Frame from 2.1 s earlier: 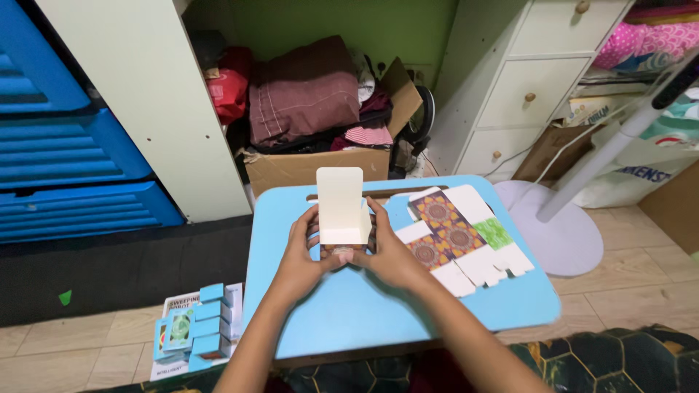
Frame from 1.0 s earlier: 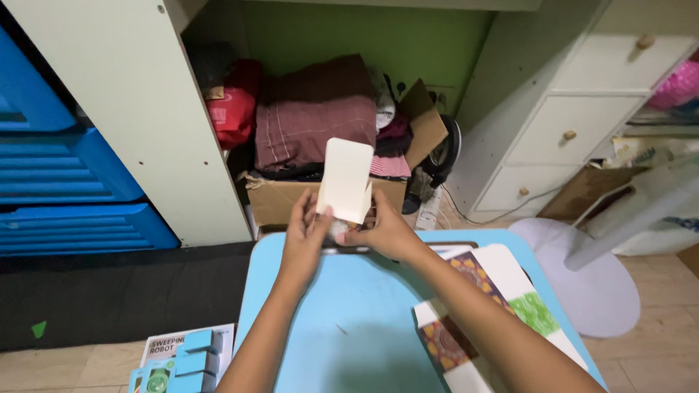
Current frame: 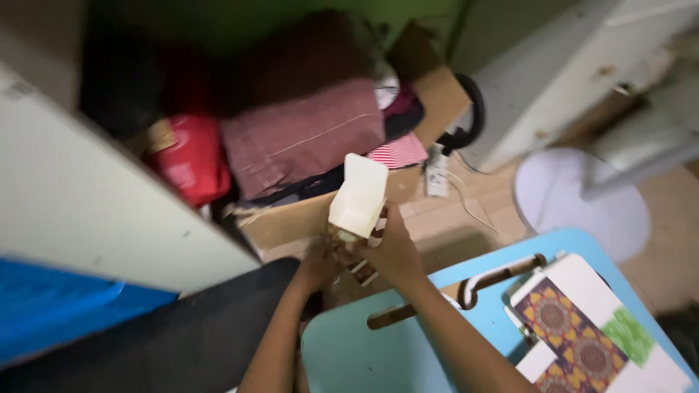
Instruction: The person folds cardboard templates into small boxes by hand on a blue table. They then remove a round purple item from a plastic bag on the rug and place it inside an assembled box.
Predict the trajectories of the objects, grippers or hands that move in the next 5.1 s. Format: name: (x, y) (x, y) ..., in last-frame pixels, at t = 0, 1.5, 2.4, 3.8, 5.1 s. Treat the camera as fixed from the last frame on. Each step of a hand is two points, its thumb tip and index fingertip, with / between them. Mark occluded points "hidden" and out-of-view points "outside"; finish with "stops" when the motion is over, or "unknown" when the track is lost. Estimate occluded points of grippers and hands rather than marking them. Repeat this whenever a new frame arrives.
purple patterned small box: (356, 218) (392, 255) (457, 386) outside outside
pair of purple patterned boxes: hidden (335, 263) outside hidden hidden
purple patterned cardboard box template: (568, 344) (568, 344) (568, 344) (565, 386) (536, 362)
left hand: (337, 256)/(331, 240) (345, 298)/(333, 276) (343, 356)/(349, 338) outside outside
right hand: (351, 247)/(375, 205) (379, 279)/(407, 249) outside/(466, 327) outside/(572, 334) (583, 324)/(581, 331)

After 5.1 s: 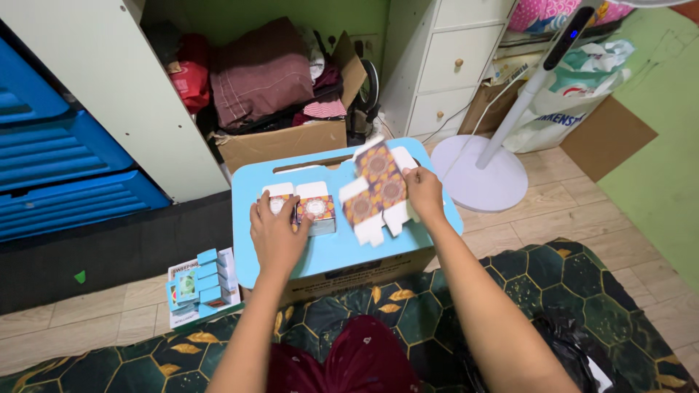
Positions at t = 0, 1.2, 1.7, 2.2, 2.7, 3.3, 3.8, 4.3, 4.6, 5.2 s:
pair of purple patterned boxes: (280, 207) (272, 232) stops
purple patterned cardboard box template: (378, 191) (370, 188) (374, 179) (316, 194) (314, 187) (311, 171) (308, 179) (280, 193) (279, 206) (299, 208)
left hand: (310, 217)/(295, 198) (312, 214)/(296, 195) (309, 210)/(296, 194) (283, 201)/(287, 208) (257, 195)/(267, 177) (278, 193)/(278, 186) (279, 188)/(272, 179) (226, 210)/(290, 170) (217, 227)/(282, 177) (279, 223)/(293, 174)
right hand: (405, 169)/(409, 178) (385, 173)/(391, 176) (400, 163)/(394, 169) (346, 183)/(339, 186) (346, 181)/(342, 176) (342, 172)/(340, 160) (337, 168)/(352, 145) (293, 194)/(302, 151) (306, 192)/(310, 164) (315, 193)/(316, 179)

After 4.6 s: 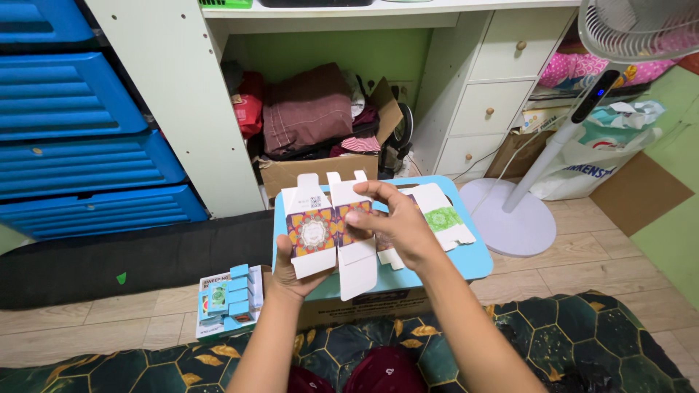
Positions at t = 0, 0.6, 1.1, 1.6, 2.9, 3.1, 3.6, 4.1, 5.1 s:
purple patterned cardboard box template: (332, 228) (349, 232) (357, 213) (359, 209) (356, 217) (360, 218) (365, 220) (369, 224) (369, 227)
left hand: (277, 242)/(330, 204) (328, 244)/(338, 202) (356, 235)/(321, 182) (388, 250)/(334, 187) (346, 215)/(313, 169) (358, 223)/(320, 172) (370, 241)/(336, 177) (374, 251)/(351, 189) (363, 264)/(362, 216)
right hand: (355, 218)/(358, 194) (364, 219)/(363, 208) (370, 221)/(380, 179) (363, 213)/(376, 185) (397, 184)/(385, 173) (388, 191)/(392, 178) (389, 193)/(389, 173) (380, 203)/(395, 182) (376, 209)/(369, 193)

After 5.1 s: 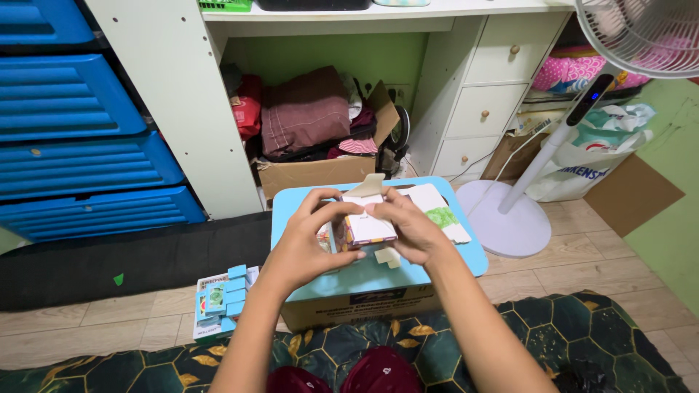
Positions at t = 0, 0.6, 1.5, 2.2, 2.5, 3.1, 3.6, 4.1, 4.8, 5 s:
purple patterned cardboard box template: (366, 224) (350, 220) (346, 226) (351, 223) (341, 218) (341, 214) (349, 218) (355, 233) (357, 232) (357, 226)
left hand: (360, 260)/(359, 213) (375, 244)/(349, 201) (359, 248)/(345, 205) (366, 246)/(345, 199) (359, 241)/(348, 198) (365, 237)/(326, 182) (367, 244)/(333, 185) (356, 266)/(354, 197) (352, 258)/(361, 203) (354, 258)/(358, 197)
right hand: (373, 206)/(366, 191) (367, 205)/(359, 194) (356, 212)/(355, 185) (364, 207)/(366, 187) (359, 218)/(357, 184) (365, 212)/(349, 196) (357, 220)/(359, 197) (363, 233)/(372, 218) (368, 231)/(377, 216) (365, 220)/(378, 205)

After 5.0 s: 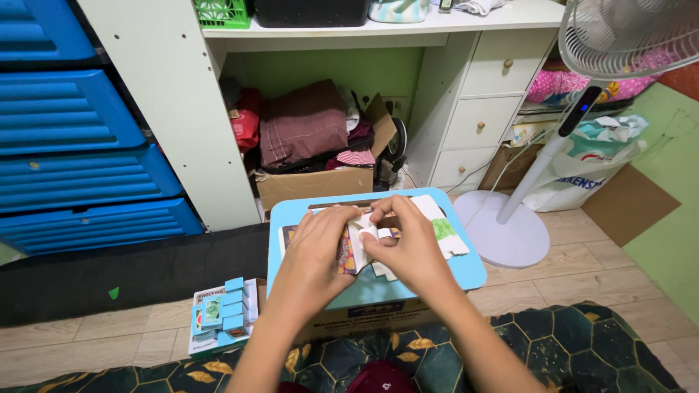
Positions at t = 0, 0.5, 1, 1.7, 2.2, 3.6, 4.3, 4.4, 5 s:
purple patterned cardboard box template: (355, 243) (362, 241) (365, 246) (367, 243) (367, 241) (368, 247) (335, 235) (325, 237) (328, 234)
left hand: (352, 275)/(356, 215) (358, 268)/(362, 210) (361, 272)/(367, 216) (363, 273)/(366, 212) (363, 268)/(368, 212) (380, 277)/(353, 207) (343, 272)/(322, 201) (328, 269)/(313, 203) (337, 274)/(311, 207)
right hand: (363, 237)/(375, 222) (367, 233)/(381, 223) (370, 242)/(375, 236) (380, 242)/(385, 213) (375, 242)/(379, 236) (376, 236)/(388, 220) (353, 223)/(345, 205) (340, 232)/(345, 202) (335, 233)/(355, 192)

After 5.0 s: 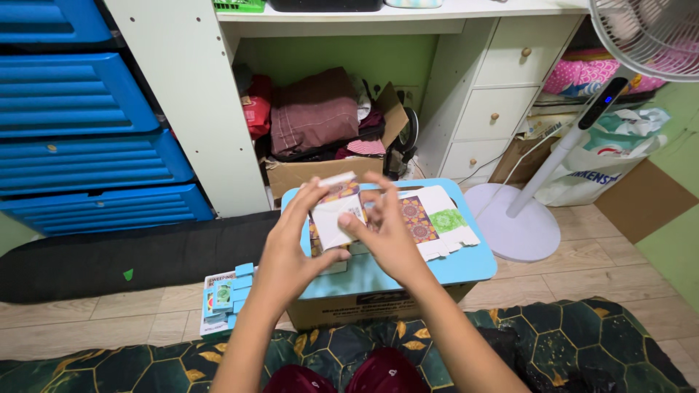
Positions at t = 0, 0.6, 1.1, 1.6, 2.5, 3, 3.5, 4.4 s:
purple patterned small box: hidden hidden hidden (350, 227) (350, 227) (345, 216) (340, 232) (346, 244)
pair of purple patterned boxes: (331, 260) (331, 260) (331, 260) (331, 260) (323, 220) (313, 209) (308, 219) (302, 220)
purple patterned cardboard box template: (337, 218) (347, 226) (358, 240) (380, 255) (382, 225) (385, 259) (391, 230) (350, 213)
left hand: (346, 258)/(321, 190) (339, 275)/(325, 210) (350, 288)/(342, 218) (341, 278)/(299, 222) (363, 260)/(354, 221) (337, 263)/(339, 212) (330, 276)/(333, 228) (332, 279)/(337, 237)
right hand: (344, 217)/(365, 177) (358, 272)/(388, 180) (365, 279)/(377, 206) (392, 287)/(395, 234) (400, 231)/(389, 226) (396, 271)/(401, 242) (409, 232)/(406, 231) (357, 209)/(369, 205)

